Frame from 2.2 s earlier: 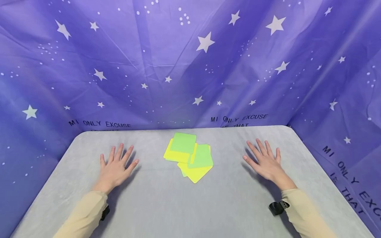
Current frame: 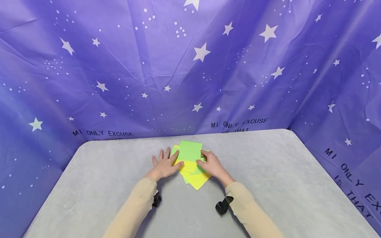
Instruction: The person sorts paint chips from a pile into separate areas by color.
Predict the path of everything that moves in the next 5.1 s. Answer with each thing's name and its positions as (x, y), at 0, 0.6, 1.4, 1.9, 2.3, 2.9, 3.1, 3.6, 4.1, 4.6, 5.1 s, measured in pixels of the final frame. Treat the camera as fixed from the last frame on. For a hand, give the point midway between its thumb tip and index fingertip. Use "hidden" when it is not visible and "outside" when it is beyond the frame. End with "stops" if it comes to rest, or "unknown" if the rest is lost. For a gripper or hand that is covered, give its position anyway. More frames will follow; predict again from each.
green paint chip: (190, 151) (194, 152) (197, 157) (199, 156) (203, 158) (220, 162) (225, 163) (237, 170) (245, 175) (250, 181) (249, 183)
right hand: (201, 157) (207, 155) (213, 158) (215, 160) (218, 163) (236, 165) (242, 165) (253, 172) (262, 177) (266, 181) (263, 182)

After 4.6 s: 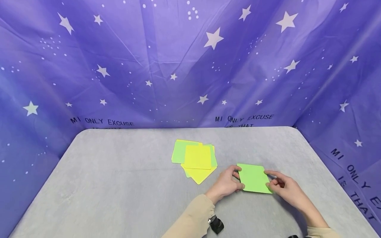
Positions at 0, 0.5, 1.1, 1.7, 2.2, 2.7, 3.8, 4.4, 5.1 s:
yellow paint chip: (198, 157) (198, 157) (198, 157) (198, 157) (198, 157) (198, 157) (210, 159) (216, 159) (215, 160)
left hand: (247, 180) (245, 184) (241, 185) (234, 179) (205, 162) (191, 157) (189, 155) (194, 158) (195, 161)
right hand: (270, 179) (267, 180) (266, 179) (266, 180) (263, 179) (244, 173) (216, 163) (219, 161) (219, 160)

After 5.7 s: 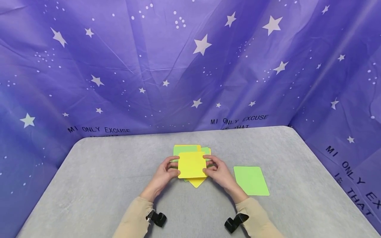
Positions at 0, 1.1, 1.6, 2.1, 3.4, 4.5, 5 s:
yellow paint chip: (192, 165) (164, 173) (152, 178) (150, 181) stops
green paint chip: (184, 150) (184, 150) (184, 150) (184, 150) (184, 150) (184, 150) (192, 156)
left hand: (182, 166) (154, 173) (142, 178) (139, 180) (144, 178) (173, 169) (179, 166)
right hand: (206, 165) (178, 172) (166, 178) (163, 181) (171, 178) (197, 163) (201, 162)

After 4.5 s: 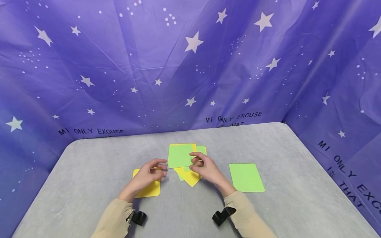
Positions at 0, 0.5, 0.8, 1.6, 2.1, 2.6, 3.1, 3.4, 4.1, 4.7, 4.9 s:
green paint chip: (180, 156) (181, 156) (181, 156) (187, 167) (191, 169) (200, 171) (208, 171) (214, 171) (231, 173) (243, 175) (246, 175)
left hand: (168, 169) (174, 165) (175, 166) (179, 171) (183, 174) (192, 174) (199, 174) (205, 174) (223, 177) (236, 176) (238, 177)
right hand: (192, 162) (196, 161) (196, 161) (201, 169) (204, 170) (213, 170) (221, 171) (228, 171) (245, 172) (259, 174) (261, 175)

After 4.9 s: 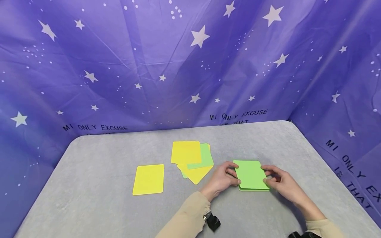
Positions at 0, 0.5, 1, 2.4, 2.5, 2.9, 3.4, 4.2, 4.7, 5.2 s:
yellow paint chip: (186, 152) (186, 152) (186, 152) (186, 152) (186, 152) (186, 152) (186, 153) (189, 152) (191, 159) (189, 161)
left hand: (243, 176) (242, 178) (233, 179) (187, 162) (184, 162) (177, 159) (176, 155) (179, 157) (181, 163) (179, 164)
right hand: (266, 174) (266, 175) (266, 177) (236, 163) (233, 163) (219, 161) (203, 156) (203, 156) (205, 161) (203, 163)

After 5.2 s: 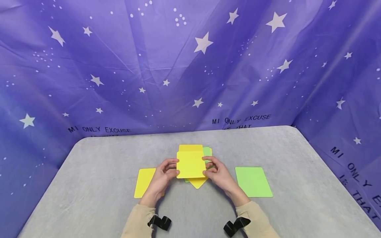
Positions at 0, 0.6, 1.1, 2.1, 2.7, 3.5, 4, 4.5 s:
yellow paint chip: (191, 165) (183, 167) (172, 172) (158, 180) (152, 183) stops
left hand: (181, 168) (173, 170) (161, 174) (147, 181) (140, 183) (146, 180) (160, 176) (171, 170)
right hand: (205, 167) (197, 168) (185, 174) (171, 181) (165, 184) (175, 178) (189, 171) (199, 166)

